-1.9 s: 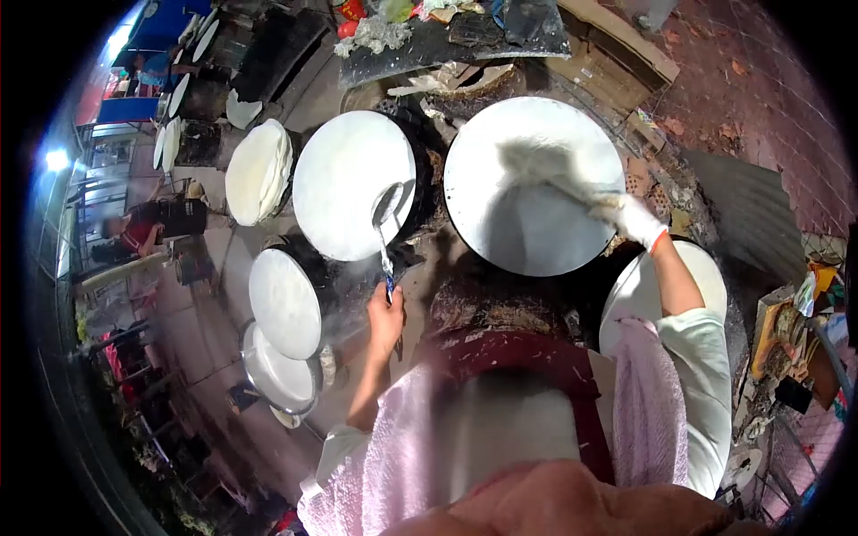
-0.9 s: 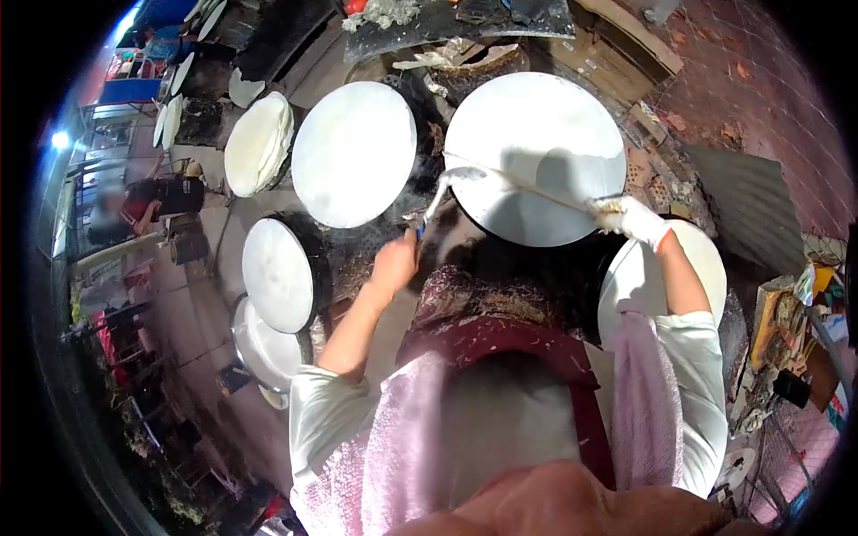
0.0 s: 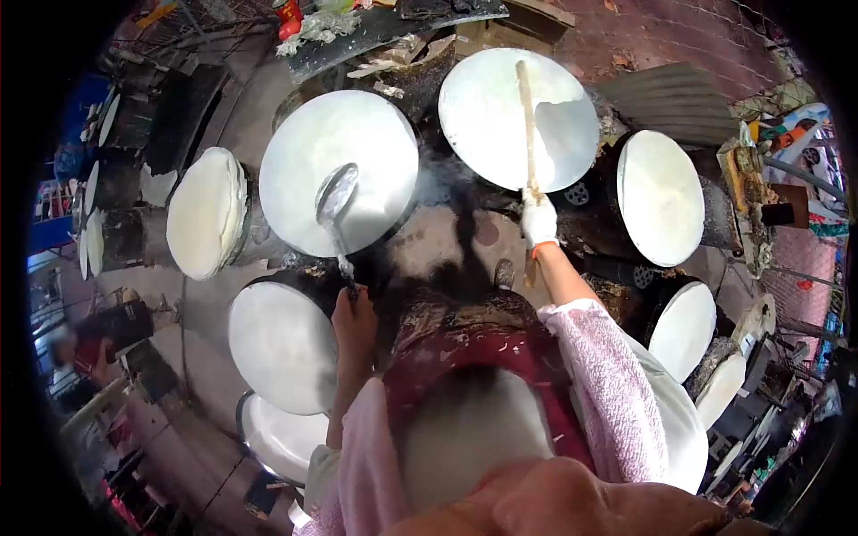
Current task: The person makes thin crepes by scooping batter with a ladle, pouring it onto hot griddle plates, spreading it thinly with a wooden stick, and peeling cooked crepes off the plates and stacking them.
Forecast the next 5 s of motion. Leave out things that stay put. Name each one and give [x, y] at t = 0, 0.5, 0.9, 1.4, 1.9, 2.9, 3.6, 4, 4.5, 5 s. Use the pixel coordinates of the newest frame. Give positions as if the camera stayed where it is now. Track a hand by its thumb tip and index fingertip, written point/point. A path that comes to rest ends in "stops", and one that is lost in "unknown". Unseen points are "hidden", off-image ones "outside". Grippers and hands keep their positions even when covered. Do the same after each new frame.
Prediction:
metal ladle with blue handle: [338, 239] [365, 242] [418, 245] [449, 236] [450, 230] [540, 96] [527, 133] [488, 93] [634, 227] [708, 326]
long flat wooden stick: [530, 163] [559, 148] [578, 140] [568, 140] [565, 73] [597, 168] [537, 185] [531, 174] [664, 295] [701, 390]
left hand: [358, 290]/[362, 292] [396, 299]/[400, 300] [449, 297]/[451, 299] [478, 294]/[476, 296] [483, 291]/[476, 293] [540, 123]/[537, 136] [534, 140]/[539, 145] [470, 96]/[486, 108] [612, 223]/[616, 241] [697, 325]/[696, 341]
right hand: [524, 189]/[524, 197] [560, 183]/[562, 189] [593, 173]/[590, 182] [593, 171]/[593, 172] [577, 112]/[586, 101] [611, 204]/[605, 195] [540, 209]/[532, 205] [554, 216]/[559, 206] [640, 326]/[645, 328] [674, 390]/[674, 394]

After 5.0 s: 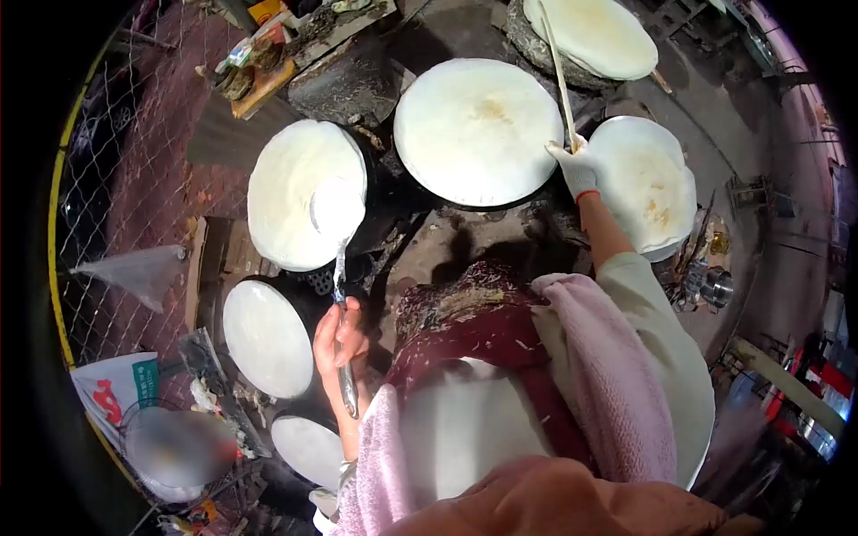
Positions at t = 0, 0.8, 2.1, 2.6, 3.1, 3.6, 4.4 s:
metal ladle with blue handle: [341, 261] [331, 172] [514, 98] [367, 87] [368, 175] [358, 202] [377, 246]
long flat wooden stick: [562, 87] outside [568, 90] [536, 133] [481, 122] [497, 109] [496, 95]
thin round cooked crepe: [479, 131] [545, 54] [590, 32] stops
left hand: [329, 308]/[351, 302] [320, 205]/[340, 207] [524, 126]/[514, 132] [403, 126]/[393, 124] [382, 222]/[380, 223] [383, 240]/[384, 244] [413, 282]/[414, 286]
right hand: [552, 144]/[564, 137] outside [584, 142]/[602, 127] [539, 177]/[540, 169] [494, 161]/[495, 158] [537, 149]/[533, 144] [543, 118]/[535, 117]

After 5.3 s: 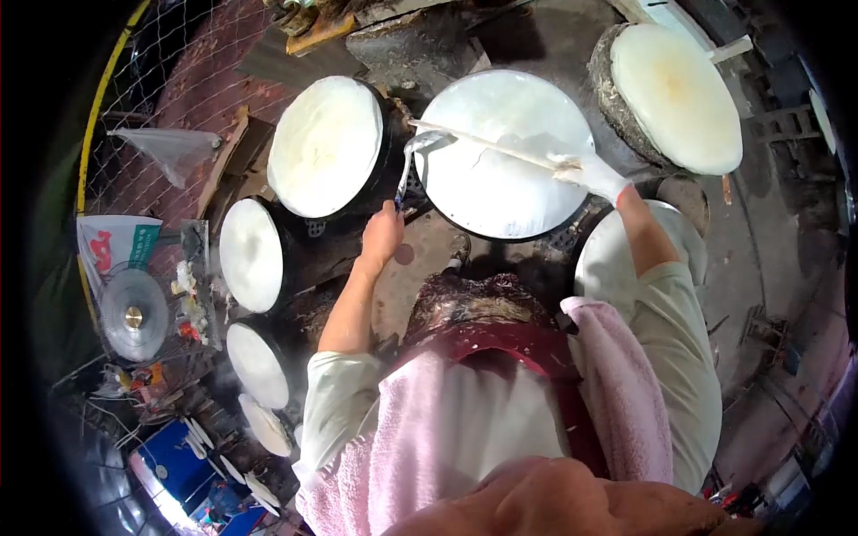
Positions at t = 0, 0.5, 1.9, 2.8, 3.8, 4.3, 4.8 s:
metal ladle with blue handle: [408, 163] [440, 235] [343, 271] [345, 252] [449, 145] [437, 183] [381, 166]
long flat wooden stick: [509, 151] [514, 228] [559, 187] [567, 229] [529, 248] [492, 251] [444, 238]
left hand: [400, 213]/[389, 213] [414, 281]/[409, 276] [362, 316]/[363, 315] [362, 304]/[362, 304] [448, 173]/[447, 180] [445, 202]/[443, 204] [356, 191]/[370, 197]
right hand: [559, 174]/[549, 160] [513, 270]/[512, 275] [553, 242]/[560, 243] [553, 259]/[559, 247] [527, 282]/[538, 270] [471, 271]/[479, 261] [456, 288]/[463, 277]

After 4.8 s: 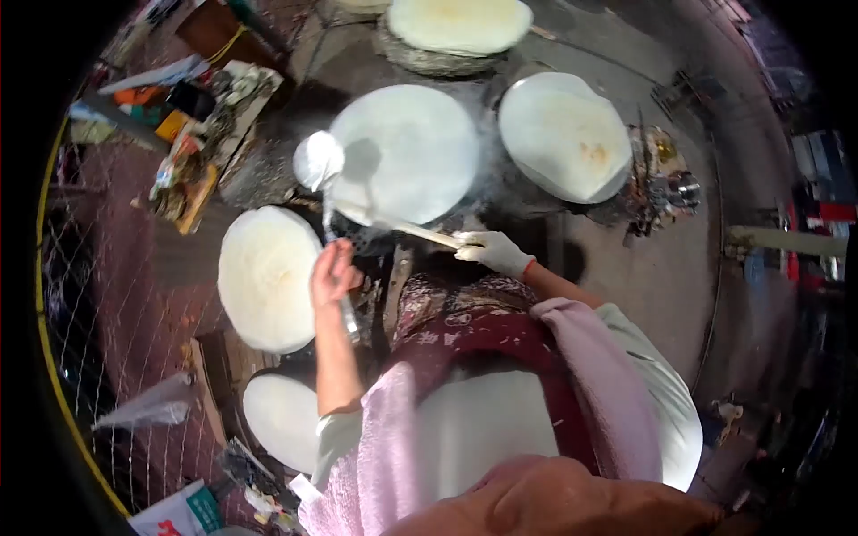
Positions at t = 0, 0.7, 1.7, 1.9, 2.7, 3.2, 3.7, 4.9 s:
metal ladle with blue handle: [328, 210] [375, 280] [443, 355] [472, 381] [610, 481] [587, 462] [620, 438] [622, 462]
long flat wooden stick: [418, 232] [524, 119] [537, 1] outside [513, 424] [565, 435] [622, 408] [599, 322]
thin round crepe with brown spots: [564, 135] [564, 135] [451, 18] stops
left hand: [326, 247]/[340, 240] [376, 314]/[392, 302] [465, 377]/[472, 358] [497, 404]/[500, 385] [618, 466]/[619, 461] [599, 454]/[602, 452] [623, 434]/[624, 431] [633, 462]/[638, 450]
right hand: [463, 254]/[458, 245] [570, 137]/[568, 128] [514, 14]/[520, 9] [515, 13]/[519, 8] [557, 385]/[540, 398] [598, 406]/[579, 416] [635, 388]/[625, 386] [643, 309]/[632, 301]

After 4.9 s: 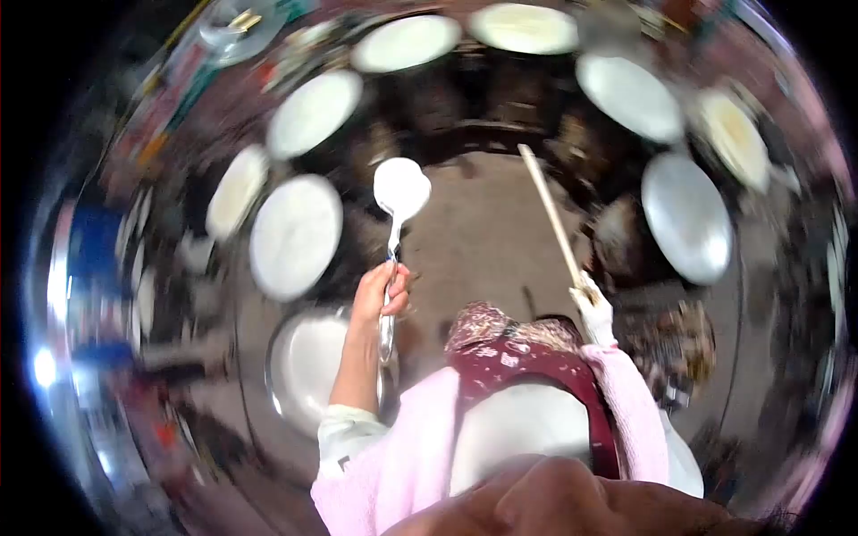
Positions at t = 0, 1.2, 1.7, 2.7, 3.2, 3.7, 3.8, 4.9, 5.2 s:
metal ladle with blue handle: [395, 234] [704, 170] [658, 128] [628, 132] [622, 141] [594, 152] [614, 142] [643, 124] [572, 100]
long flat wooden stick: [556, 228] [709, 248] [705, 234] [706, 218] [695, 218] [710, 237] [702, 213] [669, 191] [655, 220]
left hand: [387, 262]/[404, 274] [687, 186]/[683, 179] [641, 141]/[634, 143] [621, 162]/[617, 167] [618, 171]/[615, 176] [590, 179]/[582, 184] [608, 166]/[599, 166] [624, 149]/[620, 147] [556, 127]/[552, 131]
right hand: [575, 295]/[582, 277] [692, 264]/[687, 268] [690, 265]/[691, 268] [706, 252]/[702, 251] [706, 258]/[703, 253] [719, 255]/[714, 251] [715, 249]/[711, 244] [658, 203]/[649, 203] [642, 221]/[635, 229]

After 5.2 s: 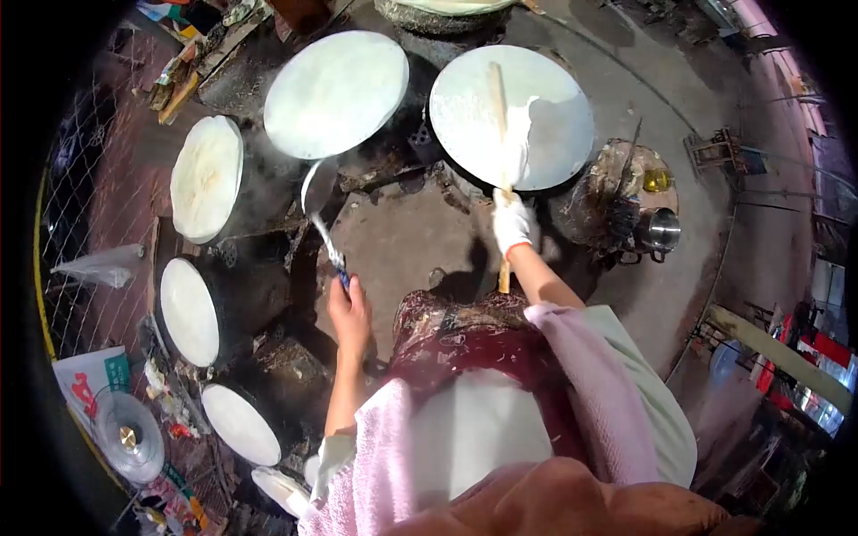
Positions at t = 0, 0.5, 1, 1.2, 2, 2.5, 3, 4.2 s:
metal ladle with blue handle: [323, 230] [341, 260] [417, 251] [426, 256] [449, 233] [531, 110] [545, 114] [233, 287]
long flat wooden stick: [504, 167] [542, 140] [563, 136] [564, 149] [546, 74] [611, 147] [573, 160] [440, 178]
left hand: [355, 279]/[357, 286] [374, 300]/[378, 303] [450, 293]/[452, 295] [463, 298]/[466, 302] [486, 277]/[488, 283] [538, 144]/[535, 154] [548, 136]/[548, 142] [255, 316]/[270, 318]
right hand: [498, 190]/[500, 197] [556, 188]/[560, 196] [581, 183]/[581, 192] [596, 193]/[603, 199] [582, 116]/[582, 97] [624, 186]/[616, 183] [580, 210]/[574, 208] [465, 218]/[462, 210]

